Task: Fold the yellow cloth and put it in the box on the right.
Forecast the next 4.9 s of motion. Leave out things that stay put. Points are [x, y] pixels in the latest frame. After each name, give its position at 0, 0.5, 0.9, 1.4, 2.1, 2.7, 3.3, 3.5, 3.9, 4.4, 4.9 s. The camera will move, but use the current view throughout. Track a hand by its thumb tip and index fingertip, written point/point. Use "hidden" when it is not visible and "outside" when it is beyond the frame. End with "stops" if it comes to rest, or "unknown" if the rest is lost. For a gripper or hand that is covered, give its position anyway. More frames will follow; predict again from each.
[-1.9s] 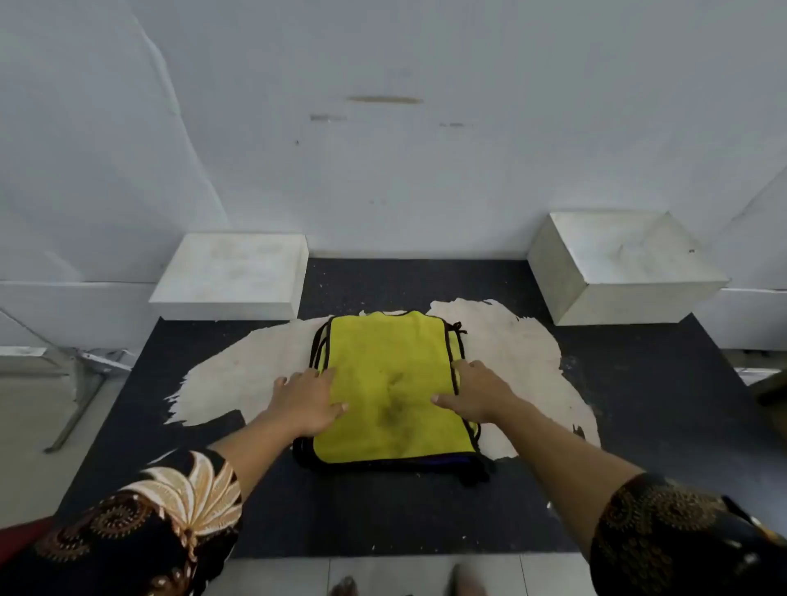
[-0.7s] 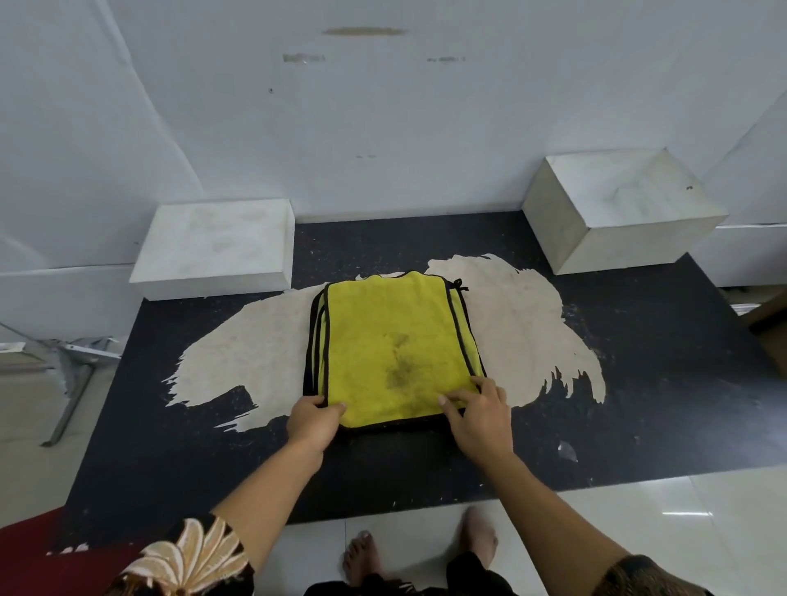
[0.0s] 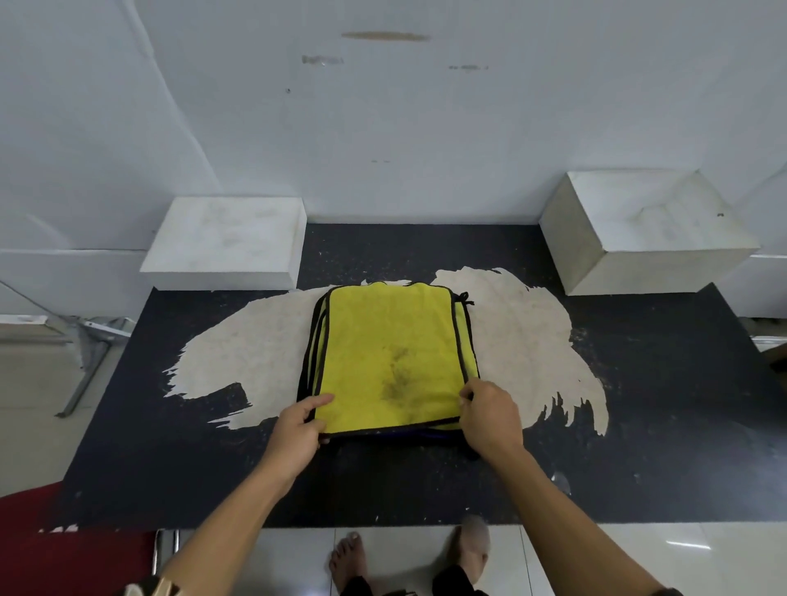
yellow and grey cloth with large stain: [390, 359] [389, 359] [385, 343] [502, 301] [685, 298] [592, 399] [593, 402] [596, 403] [598, 397] [600, 406] [604, 397]
left hand: [319, 422]/[335, 394] [309, 421]/[331, 392] [299, 363]/[319, 338] [427, 264]/[428, 262] [632, 292]/[640, 245] [553, 460]/[529, 431] [542, 520]/[560, 492] [531, 518]/[557, 501] [543, 530]/[563, 501] [534, 507]/[562, 502] [549, 463]/[562, 460]
right hand: [467, 397]/[465, 397] [462, 396]/[458, 397] [470, 372]/[451, 342] [617, 297]/[615, 266] outside [684, 449]/[693, 438] [700, 497]/[687, 467] [685, 506]/[693, 486] [701, 504]/[701, 496] [714, 506]/[707, 502] [713, 467]/[706, 464]

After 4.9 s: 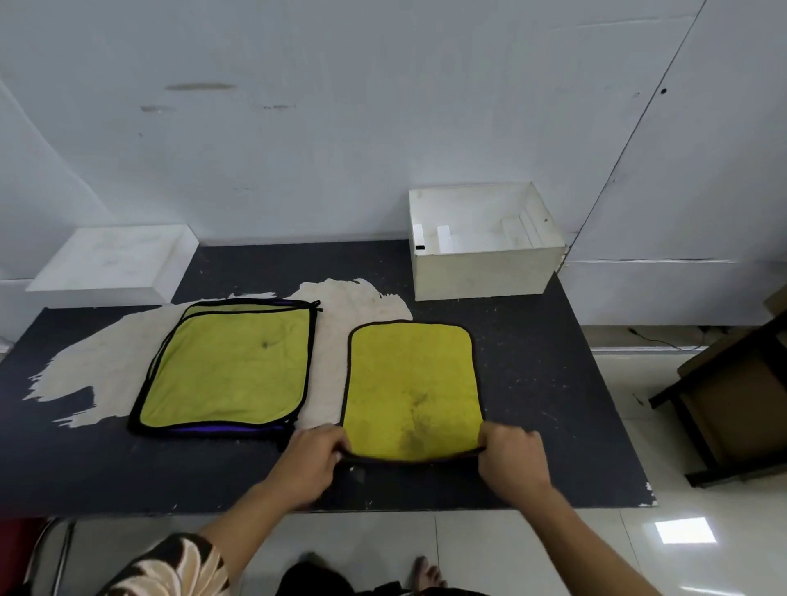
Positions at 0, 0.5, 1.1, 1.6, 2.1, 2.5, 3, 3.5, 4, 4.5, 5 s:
yellow and grey cloth with large stain: [412, 392] [412, 371] [409, 358] [409, 355] [409, 359] [425, 387] [431, 387] [432, 385] [410, 377] [394, 380] [392, 384]
left hand: [337, 453]/[350, 450] [343, 379]/[349, 379] [347, 326]/[350, 327] [359, 357]/[332, 344] [360, 378]/[359, 379] [374, 409]/[370, 407] [398, 402]/[401, 361] [426, 384]/[423, 369] [433, 364]/[423, 362] [366, 363]/[371, 360] [369, 369]/[360, 350]
right hand: [493, 454]/[485, 451] [482, 375]/[485, 369] [473, 326]/[476, 324] [457, 355]/[489, 343] [458, 377]/[467, 384] [485, 413]/[489, 410] [489, 407]/[493, 404] [492, 396]/[491, 377] [424, 394]/[413, 373] [377, 410]/[371, 393] [381, 443]/[362, 402]

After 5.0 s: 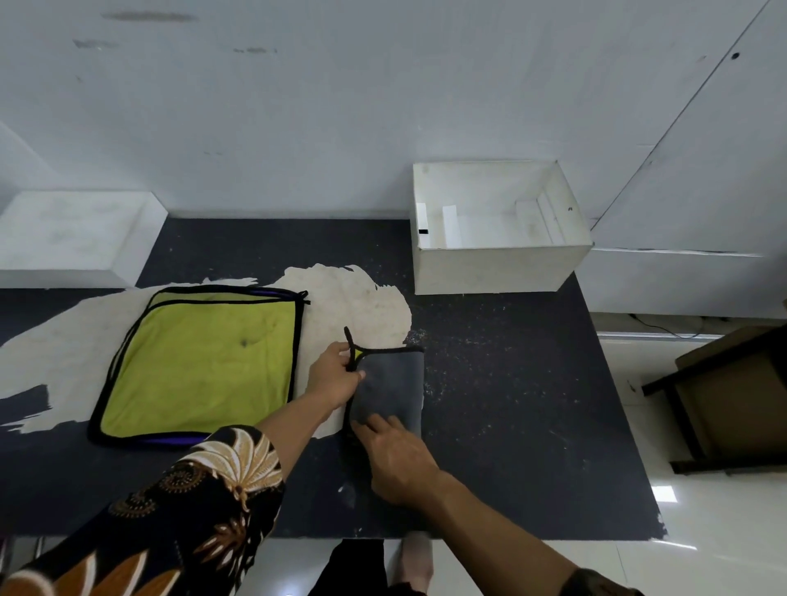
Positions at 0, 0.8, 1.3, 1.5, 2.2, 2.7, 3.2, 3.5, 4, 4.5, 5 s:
yellow and grey cloth with large stain: [387, 393] [389, 395] [388, 398] [388, 399] [384, 399] [378, 399] [388, 403] [386, 409] [393, 407] [367, 392] [363, 392]
left hand: [362, 375]/[352, 351] [358, 414]/[345, 369] [358, 419]/[349, 382] [362, 411]/[351, 371] [365, 432]/[372, 374] [362, 438]/[369, 369] [383, 373]/[379, 364] [425, 386]/[400, 382] [420, 368]/[398, 356] [368, 349]/[364, 356] [352, 355]/[344, 358]
right hand: [373, 463]/[353, 414] [422, 431]/[425, 424] [425, 445]/[427, 438] [414, 438]/[426, 430] [401, 413]/[408, 364] [392, 415]/[409, 358] [416, 411]/[440, 399] [414, 419]/[420, 413] [411, 424]/[418, 406] [372, 448]/[374, 425] [345, 462]/[350, 434]

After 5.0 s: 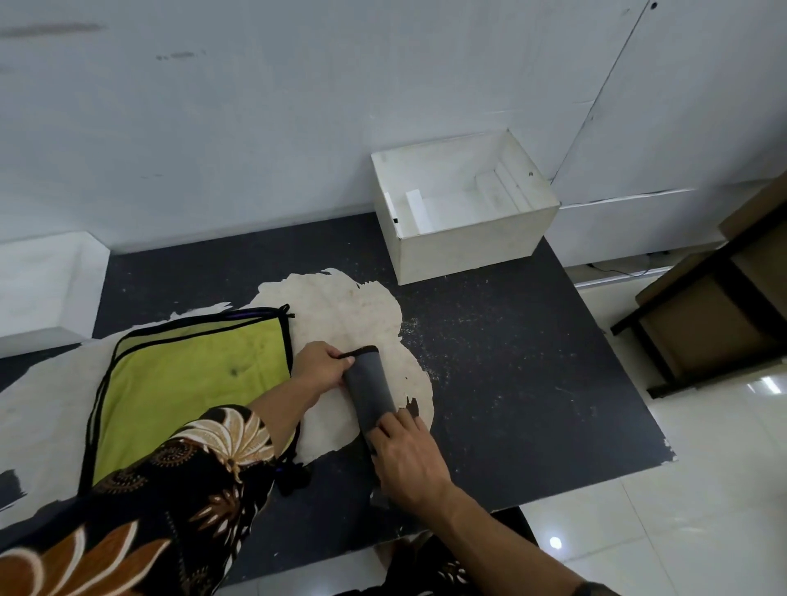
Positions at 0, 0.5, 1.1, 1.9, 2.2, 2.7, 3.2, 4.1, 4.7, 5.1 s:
yellow and grey cloth with large stain: [371, 393] [373, 399] [368, 395] [413, 345] [472, 299] [505, 240] [473, 188] [471, 217] [474, 210] [470, 202]
left hand: [352, 359]/[345, 365] [351, 367]/[347, 349] [375, 428]/[356, 370] [417, 367]/[411, 339] [459, 318]/[463, 307] [518, 237]/[500, 247] [470, 182]/[464, 189] [458, 219]/[456, 223] [462, 189]/[456, 186] [416, 221]/[402, 197]
right hand: [371, 468]/[368, 439] [400, 417]/[398, 401] [376, 415]/[382, 396] [413, 359]/[408, 335] [469, 286]/[474, 275] [520, 199]/[517, 195] [493, 139]/[482, 135] [464, 230]/[462, 230] [457, 215]/[464, 187] [465, 219]/[470, 190]

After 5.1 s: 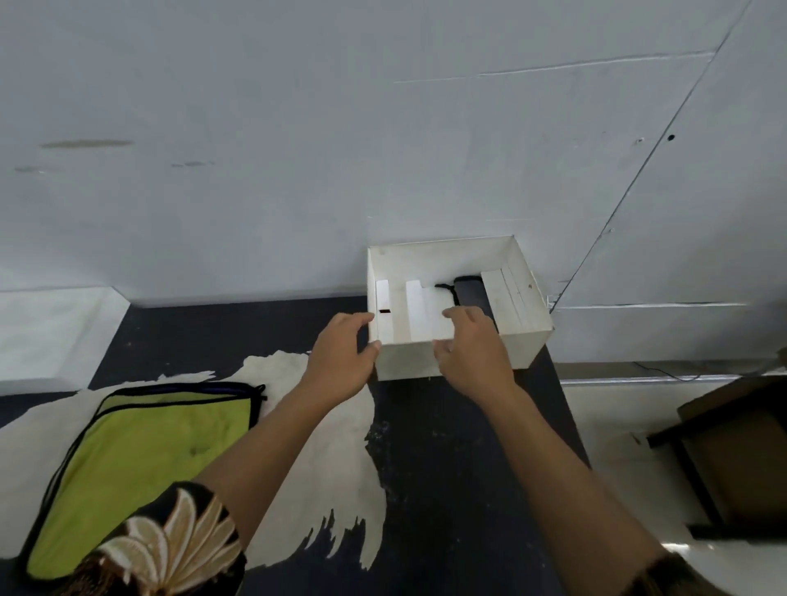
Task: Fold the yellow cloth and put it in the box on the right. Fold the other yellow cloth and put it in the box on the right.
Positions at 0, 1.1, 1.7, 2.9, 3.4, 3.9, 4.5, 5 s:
yellow and grey cloth with small spot: [135, 465] [168, 479] [167, 479] [92, 481] [110, 437] [159, 420] [302, 376] [354, 484]
left hand: [378, 339]/[372, 310] [60, 564]/[66, 532] [47, 546]/[51, 517] [108, 496]/[114, 461] outside [26, 386]/[9, 413] [193, 443]/[190, 435] [275, 594]/[295, 578]
right hand: [435, 341]/[446, 309] [206, 540]/[217, 512] [211, 536]/[208, 539] [110, 478]/[87, 498] [145, 437]/[138, 426] [117, 406]/[148, 412] [340, 432]/[343, 424] outside/[425, 594]

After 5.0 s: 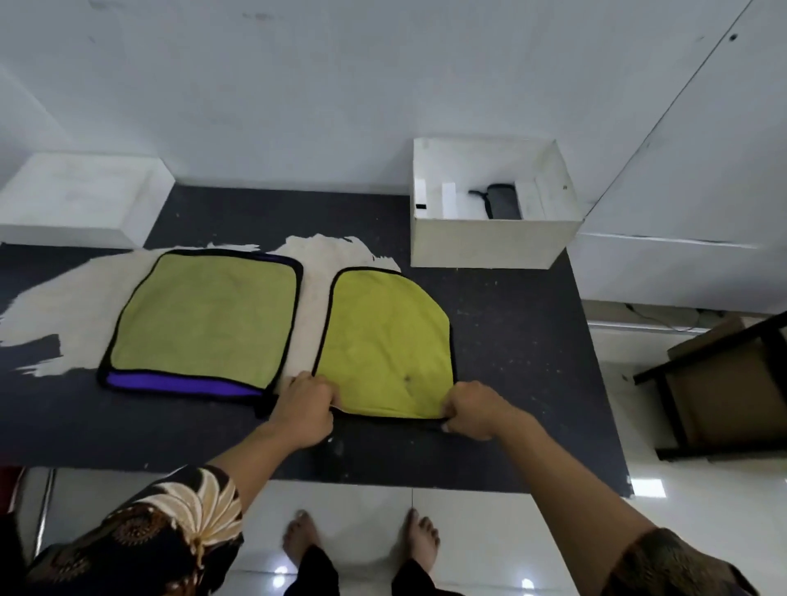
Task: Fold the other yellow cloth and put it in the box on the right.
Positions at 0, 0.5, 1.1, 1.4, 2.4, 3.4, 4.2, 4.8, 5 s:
yellow and grey cloth with small spot: [386, 344] [406, 269] [410, 341] [411, 364] [411, 364] [410, 364] [414, 349] [413, 340] [412, 337]
left hand: [322, 408]/[337, 402] [333, 231]/[339, 226] [348, 396]/[358, 390] [323, 406]/[340, 403] [377, 371]/[371, 300] [330, 468]/[344, 455] [346, 358]/[352, 358] [358, 305]/[361, 304] [358, 292]/[360, 294]
right hand: [445, 425]/[446, 420] [495, 227]/[490, 221] [496, 390]/[472, 395] [460, 412]/[469, 412] [433, 334]/[441, 298] [486, 460]/[473, 442] [484, 353]/[488, 350] [480, 306]/[489, 299] [481, 297]/[489, 289]

